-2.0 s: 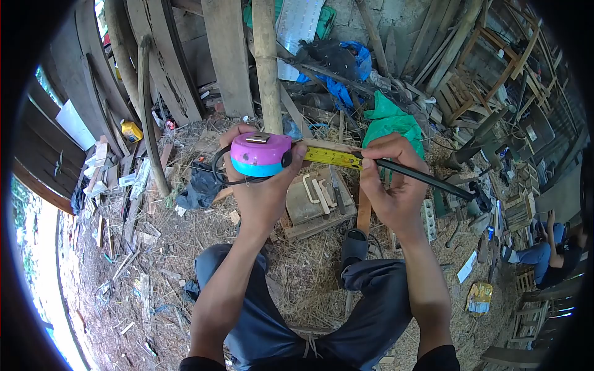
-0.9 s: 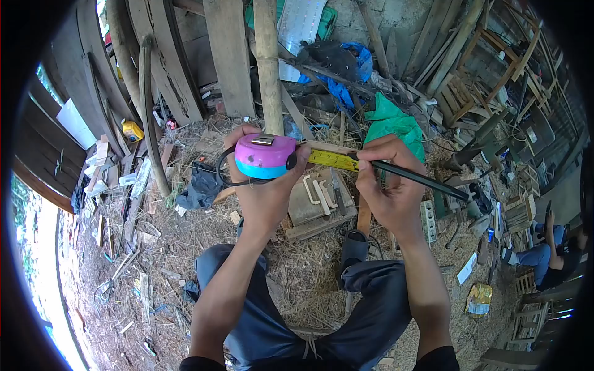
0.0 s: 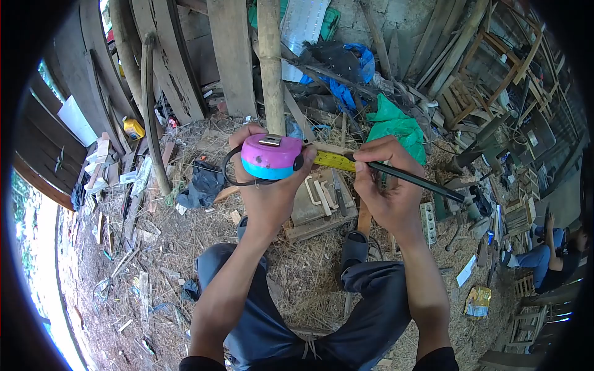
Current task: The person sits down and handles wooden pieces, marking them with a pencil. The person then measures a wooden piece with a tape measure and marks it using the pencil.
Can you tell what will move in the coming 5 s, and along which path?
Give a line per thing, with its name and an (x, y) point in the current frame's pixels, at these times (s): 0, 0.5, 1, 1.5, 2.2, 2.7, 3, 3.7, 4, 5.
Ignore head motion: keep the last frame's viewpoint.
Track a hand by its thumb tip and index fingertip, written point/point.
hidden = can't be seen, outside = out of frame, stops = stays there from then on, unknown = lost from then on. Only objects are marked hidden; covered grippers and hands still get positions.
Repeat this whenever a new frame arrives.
pink and blue tape measure: (272, 157) (276, 157) (277, 157) (277, 156) (278, 158) (274, 155) (272, 154) (269, 155) (280, 158) (284, 160)
dark pencil: (407, 177) (405, 176) (403, 174) (407, 176) (397, 173) (399, 176) (387, 178) (394, 176) (396, 182) (389, 180)
left hand: (311, 154)/(265, 133) (315, 153)/(271, 132) (316, 154)/(270, 131) (316, 153)/(269, 130) (318, 155)/(272, 132) (315, 152)/(267, 131) (310, 153)/(265, 132) (307, 154)/(265, 133) (318, 160)/(274, 136) (318, 166)/(276, 135)
right hand: (358, 167)/(363, 157) (357, 166)/(362, 158) (354, 167)/(360, 158) (355, 166)/(361, 155) (348, 166)/(352, 157) (355, 146)/(361, 134) (343, 156)/(347, 141) (357, 149)/(359, 136) (349, 166)/(354, 159) (344, 169)/(349, 161)

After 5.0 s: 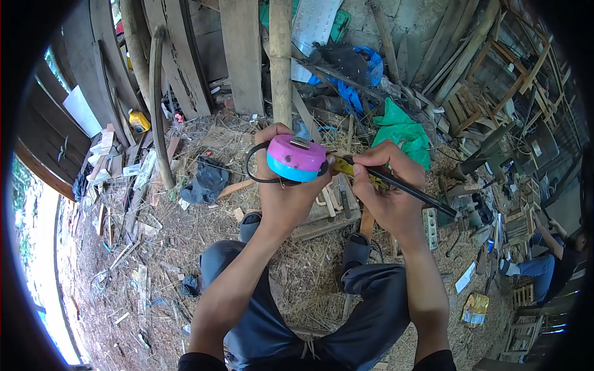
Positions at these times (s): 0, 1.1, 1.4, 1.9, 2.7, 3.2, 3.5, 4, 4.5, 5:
pink and blue tape measure: (297, 159) (289, 157) (289, 156) (290, 156) (293, 156) (296, 158) (297, 157) (298, 158) (299, 157) (312, 149)
dark pencil: (400, 184) (404, 174) (406, 174) (405, 173) (401, 181) (395, 179) (396, 179) (396, 178) (403, 175) (400, 168)
left hand: (331, 166)/(291, 133) (326, 161)/(285, 132) (325, 160)/(285, 133) (326, 160)/(288, 134) (327, 161)/(289, 136) (330, 165)/(292, 136) (332, 165)/(293, 136) (329, 166)/(293, 135) (334, 165)/(296, 134) (339, 162)/(321, 145)
right hand: (356, 171)/(363, 163) (350, 164)/(356, 146) (351, 164)/(357, 146) (355, 164)/(358, 147) (357, 168)/(361, 164) (353, 169)/(358, 163) (354, 168)/(357, 162) (354, 167)/(359, 163) (360, 161)/(364, 155) (370, 167)/(370, 162)

